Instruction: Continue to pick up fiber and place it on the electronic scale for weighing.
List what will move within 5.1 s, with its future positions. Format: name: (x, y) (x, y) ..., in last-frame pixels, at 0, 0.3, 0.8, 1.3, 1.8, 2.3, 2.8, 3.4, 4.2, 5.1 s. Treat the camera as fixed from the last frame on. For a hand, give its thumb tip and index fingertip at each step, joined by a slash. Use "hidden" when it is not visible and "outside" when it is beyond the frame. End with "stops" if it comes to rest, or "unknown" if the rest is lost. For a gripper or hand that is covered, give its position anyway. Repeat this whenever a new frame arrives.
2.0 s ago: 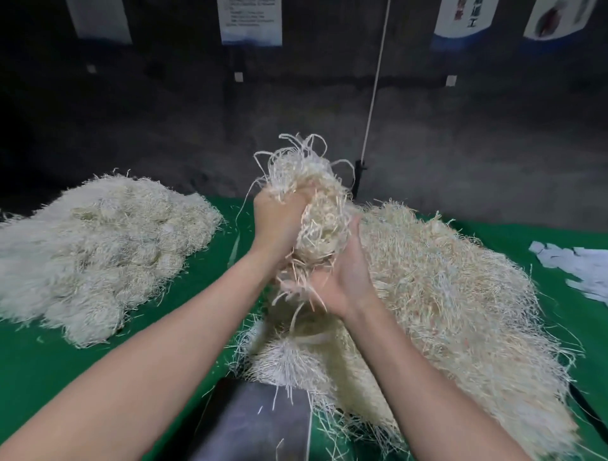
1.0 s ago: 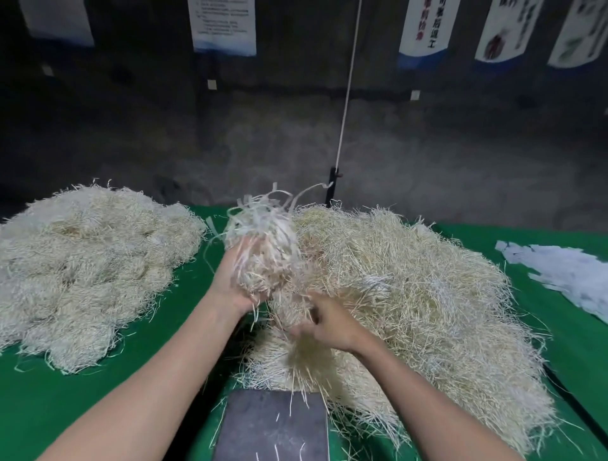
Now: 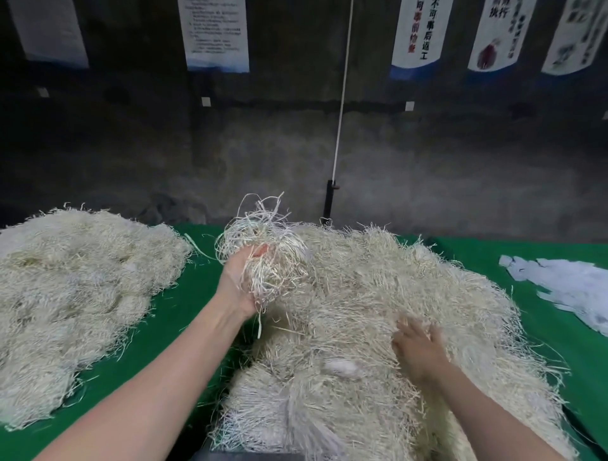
pale fiber bundle: (269, 255) (246, 250) (191, 356) outside outside outside outside outside outside (207, 423)
left hand: (272, 248)/(274, 249) (245, 235)/(255, 241) (215, 345)/(222, 327) (207, 425)/(202, 391) outside/(238, 427) (205, 419)/(215, 382) (189, 434)/(197, 418) (201, 433)/(208, 422) outside/(229, 448) (221, 356)/(242, 346)
right hand: (396, 345)/(392, 347) (392, 233)/(382, 229) (255, 346)/(218, 351) (231, 440)/(291, 425) outside/(285, 456) outside/(256, 436) (301, 448)/(290, 439) (303, 449)/(289, 444) outside (198, 392)/(206, 348)

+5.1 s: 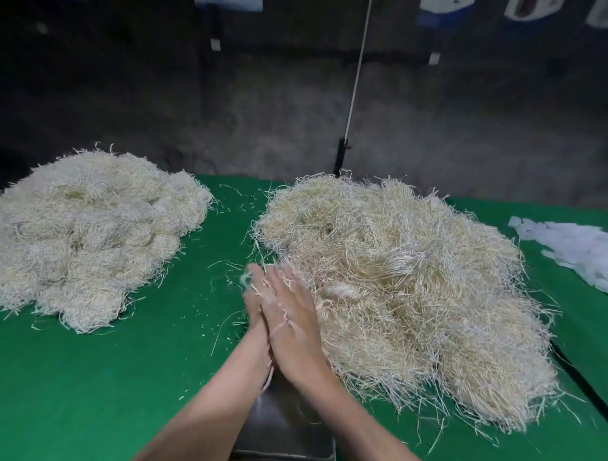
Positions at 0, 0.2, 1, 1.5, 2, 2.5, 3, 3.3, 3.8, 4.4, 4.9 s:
pale fiber bundle: (271, 309) (299, 312) (293, 298) (296, 291) (313, 305) (304, 313) (297, 321) (296, 313) (317, 298) (308, 332) (303, 319)
left hand: (269, 270)/(284, 266) (292, 284)/(304, 293) (274, 264)/(264, 279) (282, 267)/(289, 267) (300, 269)/(290, 266) (277, 266)/(284, 294) (289, 273)/(305, 288) (287, 260)/(287, 284) (335, 287)/(285, 273) (301, 300)/(305, 308) (268, 277)/(278, 285)
right hand: (261, 288)/(263, 258) (290, 273)/(297, 246) (286, 320)/(293, 299) (285, 284)/(286, 258) (324, 262)/(324, 265) (315, 287)/(312, 284) (305, 279)/(300, 304) (310, 275)/(306, 293) (347, 269)/(346, 268) (313, 292)/(305, 294) (318, 293)/(309, 304)

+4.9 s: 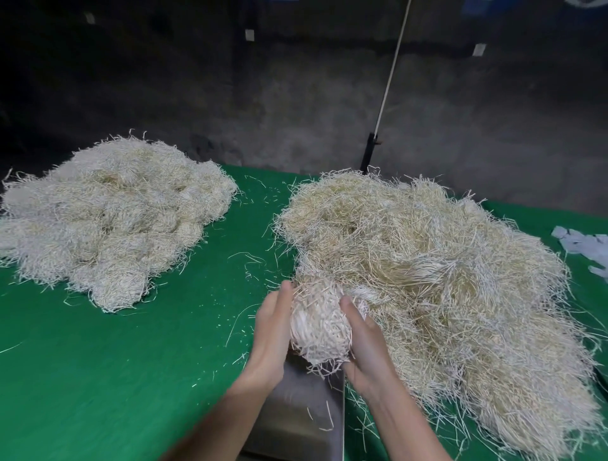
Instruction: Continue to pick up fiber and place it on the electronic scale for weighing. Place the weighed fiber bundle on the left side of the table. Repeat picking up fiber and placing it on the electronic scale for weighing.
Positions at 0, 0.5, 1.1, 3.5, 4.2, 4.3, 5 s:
pale fiber bundle: (319, 323) (335, 344) (282, 321) hidden hidden hidden hidden
pale fiber bundle: hidden hidden hidden hidden (403, 273) (407, 261) (411, 216)
left hand: (285, 275)/(295, 284) (333, 306)/(331, 300) (279, 339)/(257, 329) (201, 296)/(207, 287) (406, 265)/(400, 258) (410, 250)/(409, 243) (418, 188)/(427, 178)
right hand: (336, 296)/(326, 306) (315, 371)/(337, 288) (259, 331)/(292, 287) (266, 314)/(266, 307) (422, 259)/(415, 252) (412, 268)/(417, 243) (401, 262)/(412, 218)

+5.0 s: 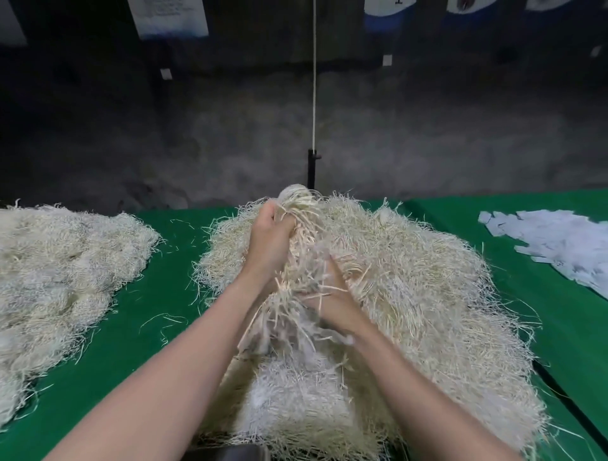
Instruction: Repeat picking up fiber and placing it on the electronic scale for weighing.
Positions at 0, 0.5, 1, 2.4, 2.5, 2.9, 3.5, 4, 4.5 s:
pale fiber bundle: (296, 252) (255, 235) (289, 304) (206, 333) (211, 353) (222, 450) outside outside outside
left hand: (294, 221)/(299, 208) (234, 200)/(233, 198) (301, 284)/(313, 245) (178, 299)/(171, 278) (180, 334)/(182, 317) (118, 454)/(154, 428) outside/(140, 447) outside outside
right hand: (297, 307)/(305, 252) (350, 350)/(346, 340) (306, 287)/(300, 282) (141, 429)/(139, 265) (137, 441)/(159, 303) outside/(225, 408) outside outside outside/(195, 442)

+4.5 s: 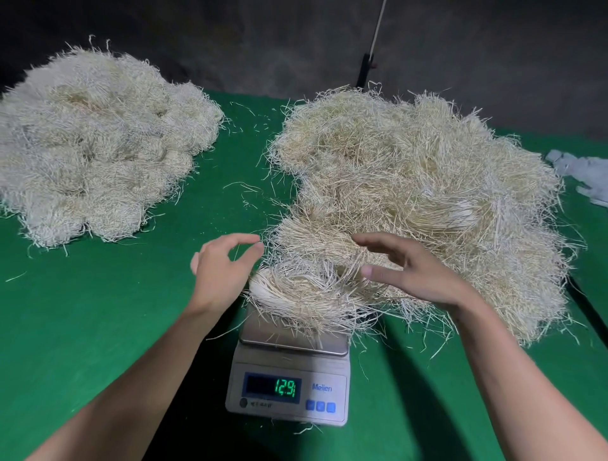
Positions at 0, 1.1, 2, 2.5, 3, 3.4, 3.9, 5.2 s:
small tuft of fiber strands: hidden hidden hidden (414, 152) (374, 121) (416, 110) (382, 155) (353, 107)
left hand: (260, 241)/(263, 238) (267, 227)/(276, 226) (394, 176)/(402, 170) (403, 147)/(409, 149) (373, 110)/(376, 98) (421, 89)/(433, 80) (348, 129)/(361, 132) (356, 91)/(357, 87)
right hand: (360, 271)/(348, 236) (361, 268)/(350, 237) (426, 182)/(425, 190) (430, 156)/(451, 137) (448, 216)/(443, 191) (385, 152)/(400, 115) (406, 183)/(402, 177) (416, 216)/(403, 203)

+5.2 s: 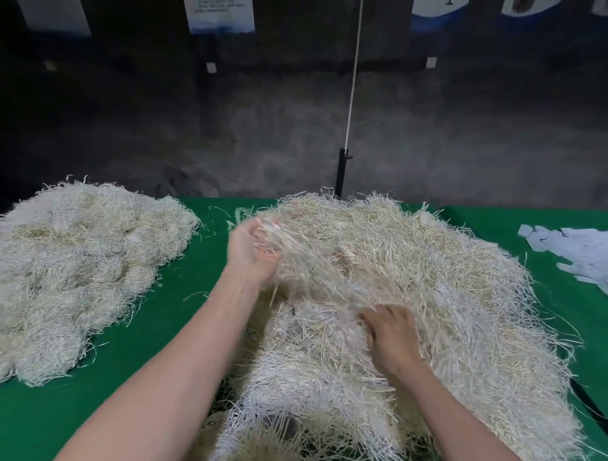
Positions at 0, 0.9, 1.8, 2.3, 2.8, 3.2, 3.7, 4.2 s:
pale fiber bundle: (252, 445) (252, 445) (252, 445) (252, 445) (252, 445) (252, 445) (256, 450) (253, 347)
small tuft of fiber strands: (274, 236) (308, 288) (253, 226) (243, 306) (210, 395) (212, 432) hidden hidden
left hand: (274, 221)/(275, 217) (301, 279)/(298, 289) (259, 202)/(244, 209) (249, 305)/(258, 287) (210, 411)/(224, 375) (220, 450)/(236, 379) outside/(252, 402) (253, 314)/(263, 298)
right hand: (374, 330)/(358, 315) (327, 301)/(329, 307) (358, 282)/(359, 240) (226, 272)/(201, 278) (209, 368)/(222, 362) (196, 427)/(204, 423) (254, 460)/(245, 443) (235, 310)/(255, 280)

